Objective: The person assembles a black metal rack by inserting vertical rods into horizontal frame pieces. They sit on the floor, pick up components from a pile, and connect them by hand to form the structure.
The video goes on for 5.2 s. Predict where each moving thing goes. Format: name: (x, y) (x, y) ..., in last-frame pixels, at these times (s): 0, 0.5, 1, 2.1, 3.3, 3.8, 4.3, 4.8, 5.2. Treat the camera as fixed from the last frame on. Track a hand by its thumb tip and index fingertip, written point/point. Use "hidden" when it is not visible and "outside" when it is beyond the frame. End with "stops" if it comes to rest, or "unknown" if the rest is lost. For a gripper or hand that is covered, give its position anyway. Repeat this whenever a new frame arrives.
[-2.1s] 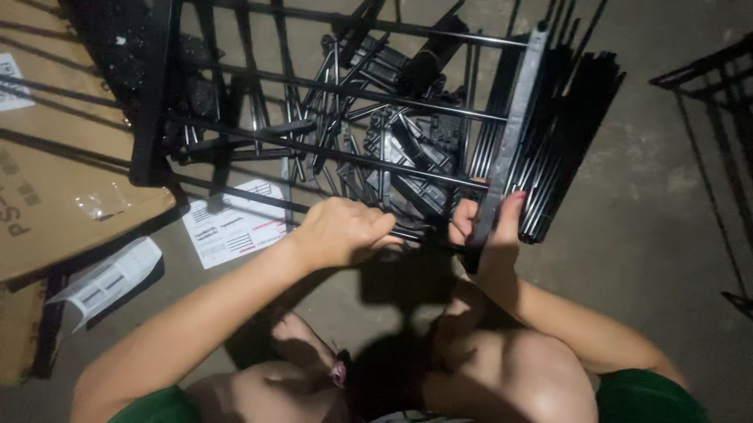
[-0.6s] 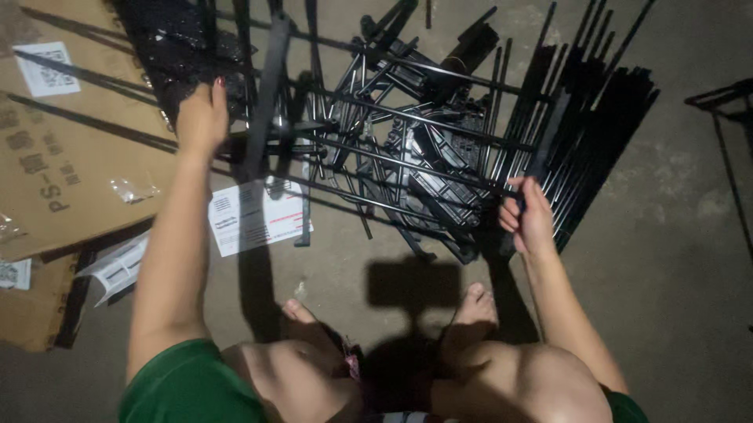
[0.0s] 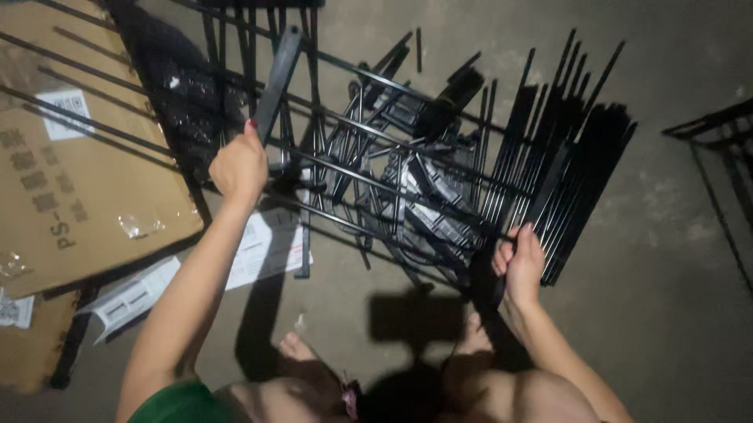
black rack frame of rods and crossbars: (271, 100) (267, 90) (264, 80) (300, 78) (448, 57) (366, 64) (179, 141) (177, 193) (189, 192)
left hand: (251, 126)/(253, 150) (243, 117)/(246, 143) (233, 113)/(238, 130) (307, 119)/(264, 129) (120, 70)/(100, 64) (200, 175)/(222, 164) (151, 136)/(136, 123) (86, 240)/(99, 232) (155, 190)/(134, 186)
right hand: (531, 224)/(511, 233) (528, 233)/(505, 242) (607, 178)/(549, 179) (578, 172)/(573, 171) (496, 86)/(481, 89) (381, 114)/(372, 111) (328, 197)/(322, 150) (416, 268)/(401, 250) (416, 238)/(414, 229)

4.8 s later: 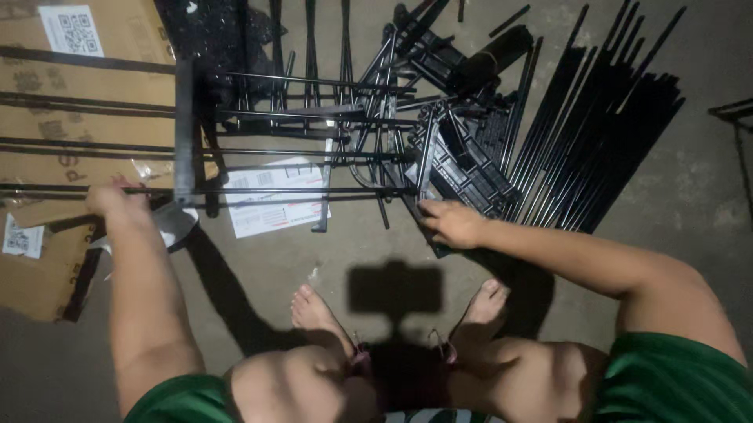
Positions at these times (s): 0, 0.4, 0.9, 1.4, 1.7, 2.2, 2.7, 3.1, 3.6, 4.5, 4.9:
black rack frame of rods and crossbars: (185, 132) (198, 132) (200, 136) (166, 146) (157, 151) (151, 148) (151, 160) (159, 170) (185, 179) (226, 200) (197, 211)
black plastic connector bar: hidden hidden hidden hidden hidden (464, 177) (452, 183) (493, 140) (489, 142) (498, 165) (492, 133)
black plastic connector bar: hidden hidden (471, 140) (479, 140) (499, 132) (493, 151) (493, 151) hidden hidden hidden hidden
left hand: (88, 175)/(101, 166) (161, 126)/(139, 119) (372, 143)/(375, 130) (359, 136)/(352, 128) (354, 136)/(338, 133) (354, 135)/(336, 132) (357, 136)/(339, 133) (363, 142)/(350, 136) (355, 151)/(359, 147) (404, 137)/(397, 128) (409, 133)/(408, 118)
right hand: (435, 237)/(421, 216) (439, 206)/(437, 196) (455, 176)/(454, 164) (487, 175)/(499, 157) (520, 160)/(530, 150) (474, 185)/(482, 179) (460, 198)/(469, 190) (526, 164)/(531, 160) (531, 143)/(517, 123) (495, 152)/(507, 143) (500, 127)/(490, 119)

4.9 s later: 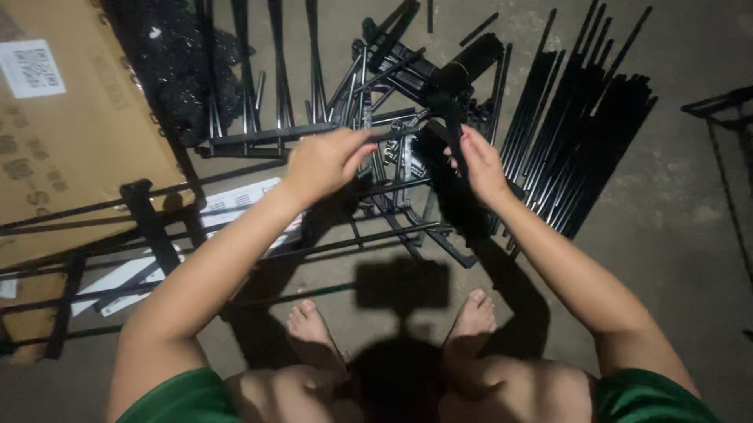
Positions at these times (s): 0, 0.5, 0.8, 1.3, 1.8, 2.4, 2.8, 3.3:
black rack frame of rods and crossbars: (159, 244) (136, 243) (139, 239) (138, 233) (134, 239) (134, 240) (138, 244) (143, 256)
black plastic connector bar: (456, 143) (463, 163) (465, 168) (458, 172) (463, 169) (465, 164) (465, 173) (443, 182)
left hand: (372, 151)/(370, 136) (380, 128)/(383, 106) (386, 123)/(387, 105) (408, 177)/(399, 170) (411, 179)/(406, 171) (417, 180)/(417, 172) (416, 182)/(415, 173) (422, 186)/(415, 184)
right hand: (463, 138)/(453, 131) (461, 126)/(447, 118) (458, 132)/(444, 114) (453, 122)/(434, 123) (453, 126)/(448, 126) (483, 123)/(460, 136) (459, 123)/(450, 145) (437, 134)/(426, 153)

